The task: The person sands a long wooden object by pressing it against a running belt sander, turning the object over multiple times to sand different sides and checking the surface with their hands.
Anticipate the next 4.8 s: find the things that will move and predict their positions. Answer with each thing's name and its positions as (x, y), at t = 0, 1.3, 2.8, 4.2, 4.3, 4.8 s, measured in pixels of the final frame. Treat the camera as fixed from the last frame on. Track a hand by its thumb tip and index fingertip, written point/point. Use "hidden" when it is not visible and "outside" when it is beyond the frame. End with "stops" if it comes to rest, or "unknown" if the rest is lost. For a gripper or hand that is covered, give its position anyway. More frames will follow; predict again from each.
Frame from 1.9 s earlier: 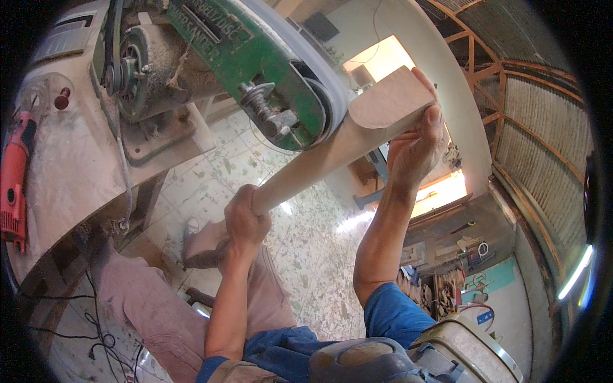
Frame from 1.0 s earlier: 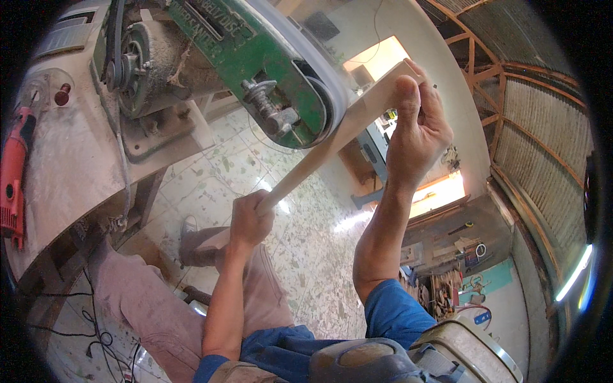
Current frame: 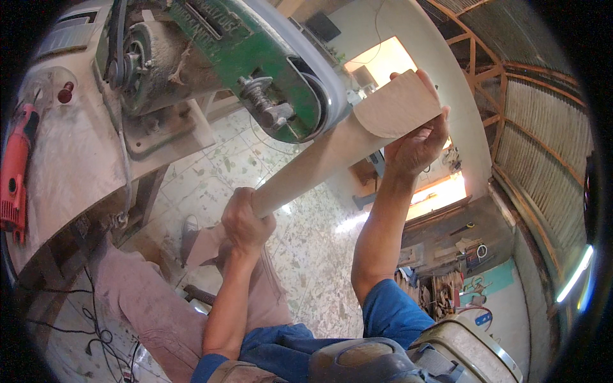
long wooden guitar neck: (311, 167) (311, 163) (317, 150) (318, 160) (321, 159) (317, 164)
left hand: (262, 204)/(255, 197) (269, 204)/(266, 198) (274, 206)/(280, 197) (274, 222)/(287, 216) (277, 222)/(290, 215) (271, 231)/(288, 216)
right hand: (449, 111)/(417, 71) (432, 86)/(408, 63) (413, 63)/(408, 57) (380, 70)/(399, 70) (386, 65)/(405, 68) (382, 76)/(400, 77)

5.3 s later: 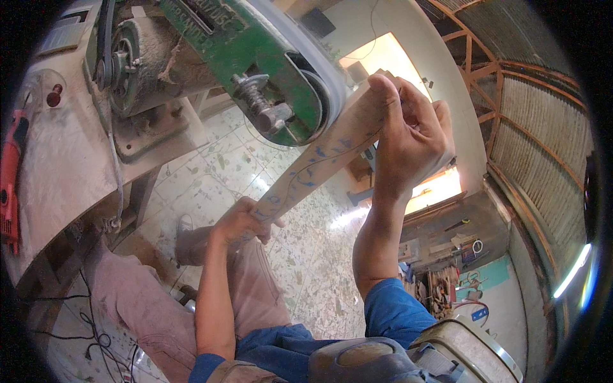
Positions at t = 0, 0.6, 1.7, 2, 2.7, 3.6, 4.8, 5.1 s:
long wooden guitar neck: (312, 167) (342, 176) (417, 184) (416, 136) (415, 70) (389, 59) (375, 65) (373, 61)
left hand: (263, 232)/(278, 221) (320, 212)/(304, 189) (335, 214)/(328, 184) (333, 208)/(312, 184) (330, 193)/(304, 164) (317, 198)/(315, 179) (316, 199)/(328, 188) (313, 197)/(330, 187)
right hand: (378, 84)/(396, 82) (373, 162)/(357, 151) (430, 192)/(438, 174) (458, 150)/(433, 117) (466, 62)/(413, 22) (430, 28)/(390, 14) (408, 14)/(379, 14) (406, 10)/(377, 12)

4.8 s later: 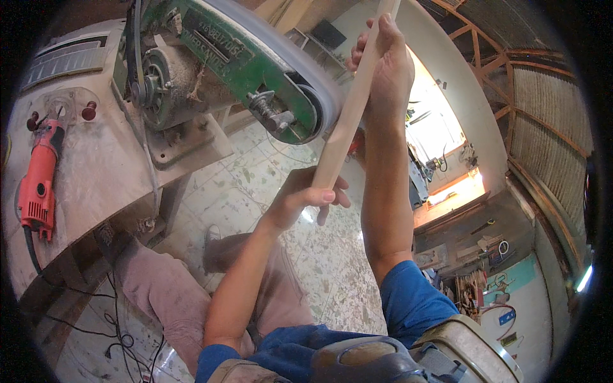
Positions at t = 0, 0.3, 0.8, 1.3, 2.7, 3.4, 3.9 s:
long wooden guitar neck: (366, 72) (364, 69) (358, 75) (363, 83) (388, 91) (383, 69) (366, 71)
left hand: (328, 195)/(341, 187) (326, 194)/(343, 187) (324, 191)/(352, 190) (315, 174)/(353, 191) (317, 175)/(339, 191) (345, 192)/(338, 178) (324, 188)/(336, 183)
right hand: (385, 22)/(365, 25) (382, 19)/(362, 24) (368, 16)/(362, 27) (366, 21)/(373, 36) (405, 57)/(400, 65) (410, 35)/(379, 26) (391, 21)/(369, 20)

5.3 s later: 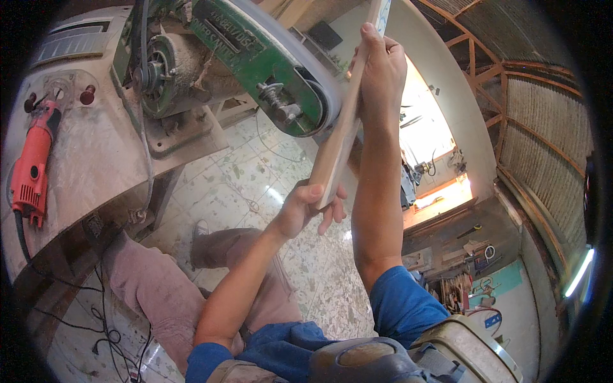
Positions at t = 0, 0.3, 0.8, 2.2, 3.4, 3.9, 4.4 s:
long wooden guitar neck: (355, 81) (357, 83) (361, 91) (328, 207) (307, 160) stops
left hand: (318, 183)/(343, 196) (316, 173)/(347, 192) (306, 162)/(353, 193) (296, 211)/(294, 200) (272, 208)/(270, 200) (277, 210)/(274, 204) (271, 213)/(274, 206)
right hand: (368, 28)/(369, 40) (367, 18)/(369, 36) (368, 21)/(379, 38) (355, 192)/(331, 182) (408, 82)/(400, 62) (410, 70)/(402, 54) (394, 76)/(395, 61)

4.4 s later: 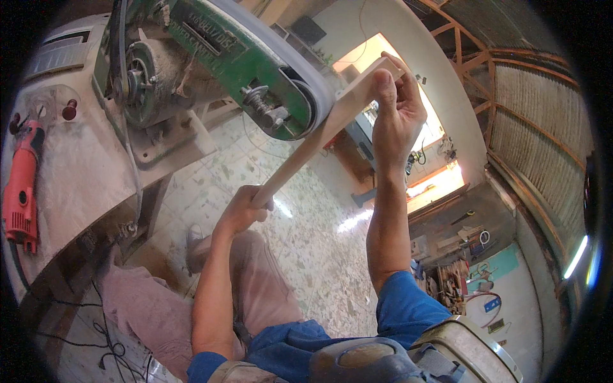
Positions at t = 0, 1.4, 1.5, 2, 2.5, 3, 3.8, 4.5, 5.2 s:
long wooden guitar neck: (299, 158) (312, 147) (308, 151) (303, 157) (309, 156) (312, 151) (304, 165) (312, 152) (303, 157)
left hand: (264, 216)/(267, 208) (278, 206)/(292, 191) (276, 211)/(291, 195) (266, 217)/(283, 203) (277, 212)/(295, 198) (277, 215)/(297, 195) (265, 223)/(286, 207) (269, 199)/(272, 185) (264, 192)/(258, 177)
right hand: (385, 72)/(385, 56) (394, 49)/(398, 42) (384, 56)/(393, 46) (351, 78)/(379, 63) (361, 62)/(389, 53) (368, 60)/(392, 53) (360, 83)/(385, 73) (405, 85)/(400, 67) (424, 90)/(402, 62)

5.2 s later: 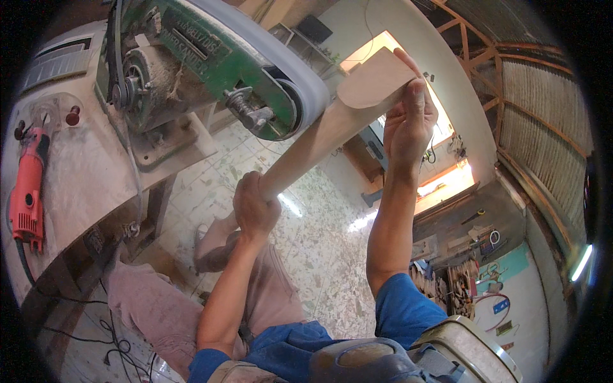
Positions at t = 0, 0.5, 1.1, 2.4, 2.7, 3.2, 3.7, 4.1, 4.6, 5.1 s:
left hand: (266, 192)/(260, 177) (267, 188)/(265, 181) (262, 191)/(259, 177) (266, 193)/(266, 186) (269, 194)/(270, 185) (276, 195)/(277, 191) (279, 189)/(281, 187) (281, 192)/(284, 192) (278, 204)/(285, 196) (279, 211)/(288, 205)
right hand: (422, 83)/(399, 55) (414, 71)/(400, 51) (392, 85)/(386, 63) (403, 89)/(387, 58) (394, 84)/(385, 58) (370, 76)/(378, 57) (376, 69)/(379, 48) (368, 68)/(379, 49) (359, 69)/(378, 55) (353, 71)/(375, 62)

